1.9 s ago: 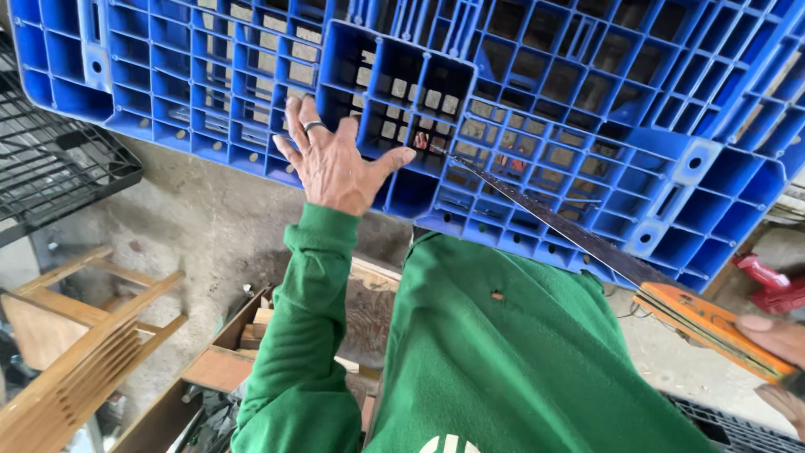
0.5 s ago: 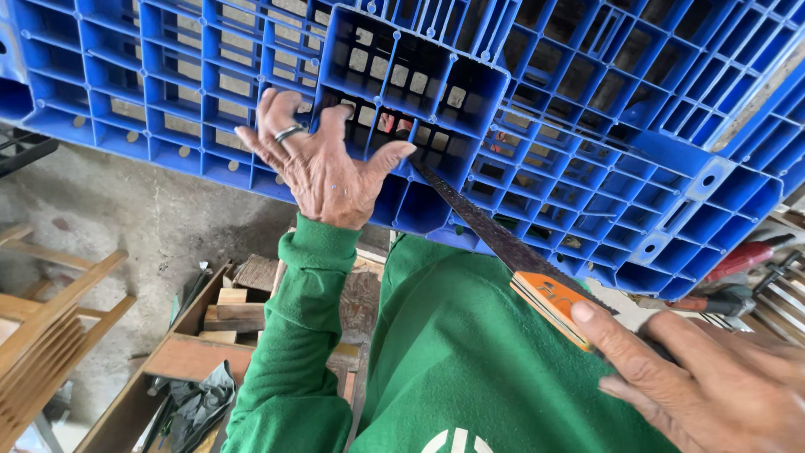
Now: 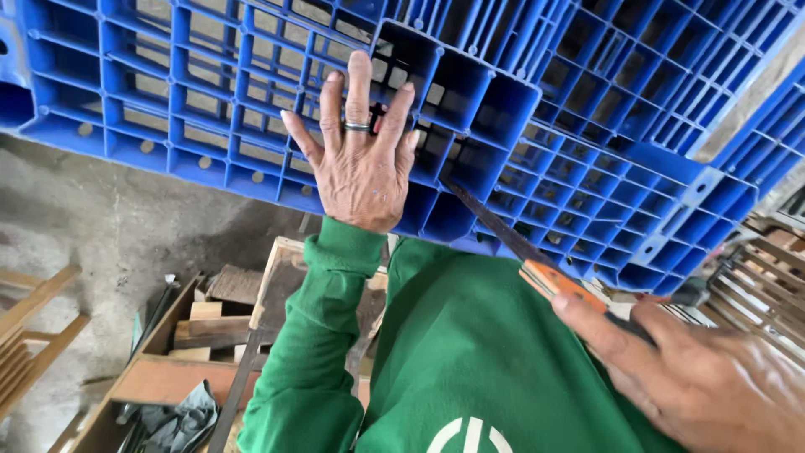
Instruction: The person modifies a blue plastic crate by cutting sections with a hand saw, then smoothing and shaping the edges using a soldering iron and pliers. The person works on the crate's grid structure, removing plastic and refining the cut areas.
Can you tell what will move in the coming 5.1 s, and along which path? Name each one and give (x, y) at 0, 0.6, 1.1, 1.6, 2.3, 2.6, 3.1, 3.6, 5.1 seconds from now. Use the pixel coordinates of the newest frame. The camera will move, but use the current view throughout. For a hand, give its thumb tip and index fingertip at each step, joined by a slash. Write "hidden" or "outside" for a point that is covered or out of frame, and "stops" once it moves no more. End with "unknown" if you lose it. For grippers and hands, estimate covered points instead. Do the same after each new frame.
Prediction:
hand saw with orange and black handle: (538, 264) (531, 310) (551, 287) (548, 303) (549, 274) (526, 263) (549, 274) (568, 285) (568, 287)
left hand: (417, 142)/(409, 101) (395, 149)/(421, 112) (410, 148)/(429, 108) (404, 140)/(428, 104) (469, 184)/(465, 128) (571, 348)/(583, 310) (562, 332)/(566, 296) (575, 338)/(566, 302) (565, 320)/(564, 286)
right hand: (628, 384)/(574, 325) (581, 432)/(553, 370) (598, 418)/(571, 343) (607, 411)/(571, 323) (611, 377)/(585, 316) (626, 372)/(601, 336) (666, 389)/(611, 334) (680, 388)/(623, 353) (694, 356)/(633, 317)

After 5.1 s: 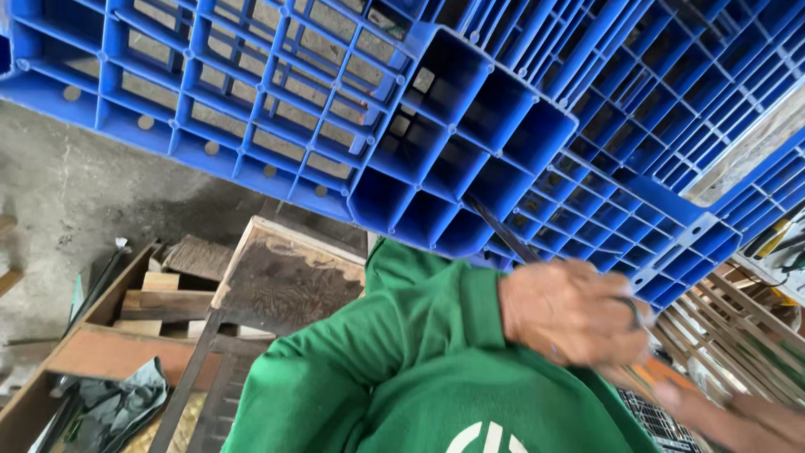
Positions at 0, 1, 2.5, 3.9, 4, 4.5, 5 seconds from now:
hand saw with orange and black handle: (597, 325) (568, 301) (578, 306) (663, 356) (685, 330) (644, 319) (611, 268)
left hand: (611, 365)/(614, 331) (572, 321)/(579, 291) (565, 309)/(582, 277) (471, 156)/(465, 126) (473, 157)/(467, 131) (469, 158)/(464, 136) (464, 152)/(456, 138)
right hand: (698, 404)/(651, 361) (657, 383)/(615, 329) (677, 406)/(640, 352) (696, 427)/(662, 365) (723, 439)/(702, 376) (747, 442)/(746, 386) (692, 383)/(681, 318)

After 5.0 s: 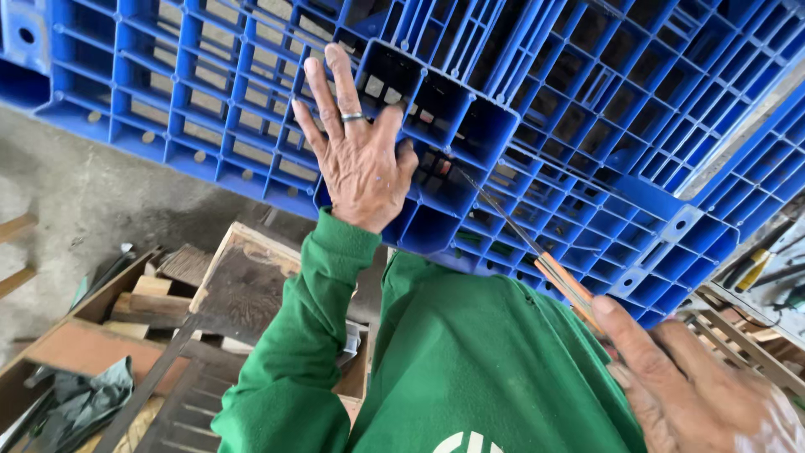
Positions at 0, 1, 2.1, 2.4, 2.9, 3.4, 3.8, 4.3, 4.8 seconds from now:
hand saw with orange and black handle: (546, 262) (541, 262) (493, 217) (502, 207) (508, 188) (480, 207) (466, 190) (673, 319) (799, 361)
left hand: (406, 144)/(397, 130) (402, 130)/(403, 96) (402, 120)/(403, 89) (401, 117)/(399, 81) (406, 113)/(407, 78) (407, 109)/(406, 72) (401, 111)/(401, 77) (414, 119)/(410, 75) (641, 367)/(678, 363)
right hand: (618, 380)/(606, 312) (615, 342)/(580, 280) (542, 309)/(519, 240) (513, 269)/(477, 184) (542, 272)/(508, 201) (543, 287)/(522, 212) (532, 285)/(512, 212) (682, 389)/(723, 351) (693, 388)/(737, 368)

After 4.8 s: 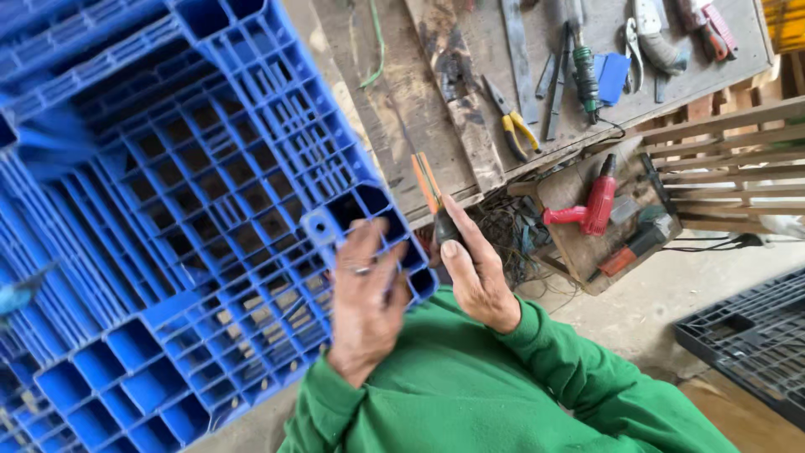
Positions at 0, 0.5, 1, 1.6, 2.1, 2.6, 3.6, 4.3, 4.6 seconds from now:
hand saw with orange and black handle: (421, 170) (586, 63) (638, 38) (661, 42) hidden hidden hidden hidden hidden
green and black soldering iron: (584, 63) (584, 63) (584, 63) (599, 59) (589, 172) (385, 319) (223, 329) (229, 325) (231, 323)
left hand: (390, 282)/(387, 256) (459, 218)/(458, 203) (454, 217)/(452, 205) (460, 208)/(457, 196) (431, 216)/(431, 193) (182, 319)/(123, 316) (178, 319)/(157, 319) stops
right hand: (449, 247)/(449, 203) (555, 141)/(564, 107) (608, 106)/(616, 72) (598, 85)/(622, 73) (569, 204)/(571, 194) (391, 366)/(396, 337) (191, 366)/(204, 367) (197, 364)/(214, 360) (201, 365)/(215, 354)

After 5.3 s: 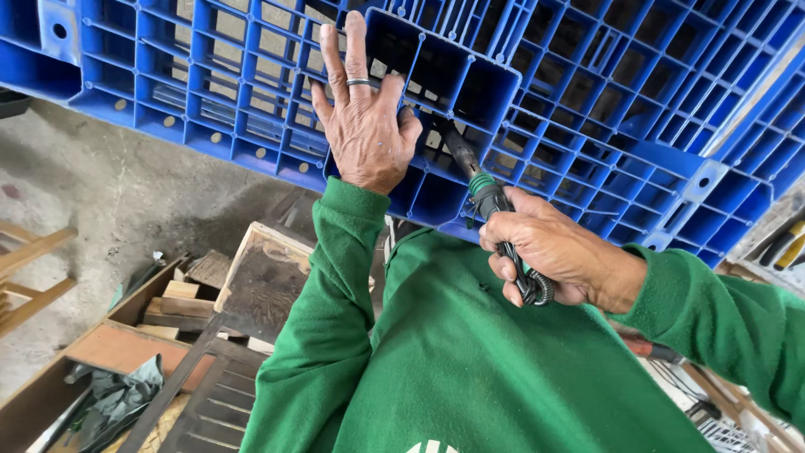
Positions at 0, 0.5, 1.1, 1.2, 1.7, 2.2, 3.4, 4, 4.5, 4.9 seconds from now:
green and black soldering iron: (482, 186) (478, 185) (472, 192) (473, 190) (473, 191) (465, 180) (467, 185) (478, 184) (485, 180) (478, 178)
left hand: (401, 107)/(394, 99) (403, 112)/(399, 88) (402, 108)/(395, 86) (402, 108)/(395, 87) (403, 109)/(396, 85) (407, 112)/(401, 82) (406, 109)/(400, 91) (396, 114)/(412, 93) (394, 108)/(406, 99) (391, 109)/(400, 113)
right hand: (479, 238)/(479, 222) (474, 214)/(476, 220) (481, 217)/(473, 219) (482, 219)/(475, 221) (476, 221)/(470, 220) (459, 216)/(458, 211) (466, 207)/(459, 202) (475, 200)/(466, 191) (489, 199)/(484, 213) (486, 200)/(483, 215)

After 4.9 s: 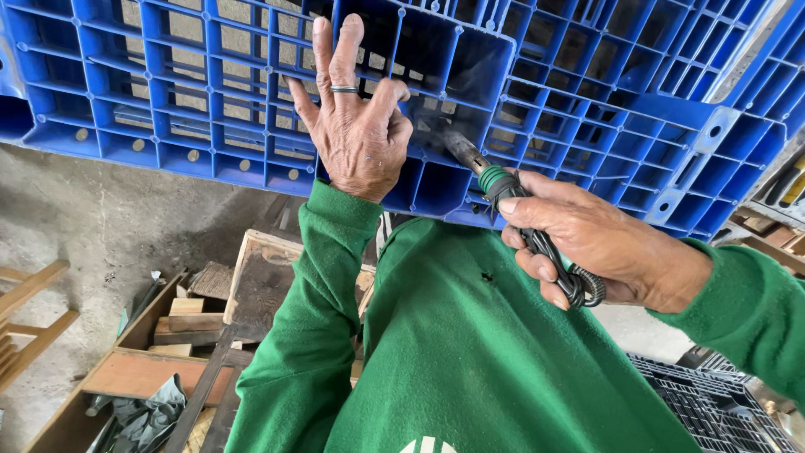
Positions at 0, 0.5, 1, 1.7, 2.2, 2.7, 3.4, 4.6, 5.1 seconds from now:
green and black soldering iron: (493, 180) (487, 183) (494, 179) (477, 149) (486, 167) (478, 176) (469, 169) (494, 178) (489, 165)
left hand: (385, 110)/(397, 114) (393, 115)/(395, 124) (407, 115)/(395, 125) (409, 116)/(395, 136) (402, 114)/(389, 139) stops
right hand: (506, 205)/(501, 217) (493, 233)/(491, 224) (500, 229)/(498, 217) (481, 196)/(482, 194) (488, 198)/(493, 212) (481, 199)/(497, 222) (470, 210)/(484, 211) (506, 203)/(497, 194) (493, 202)/(502, 221)

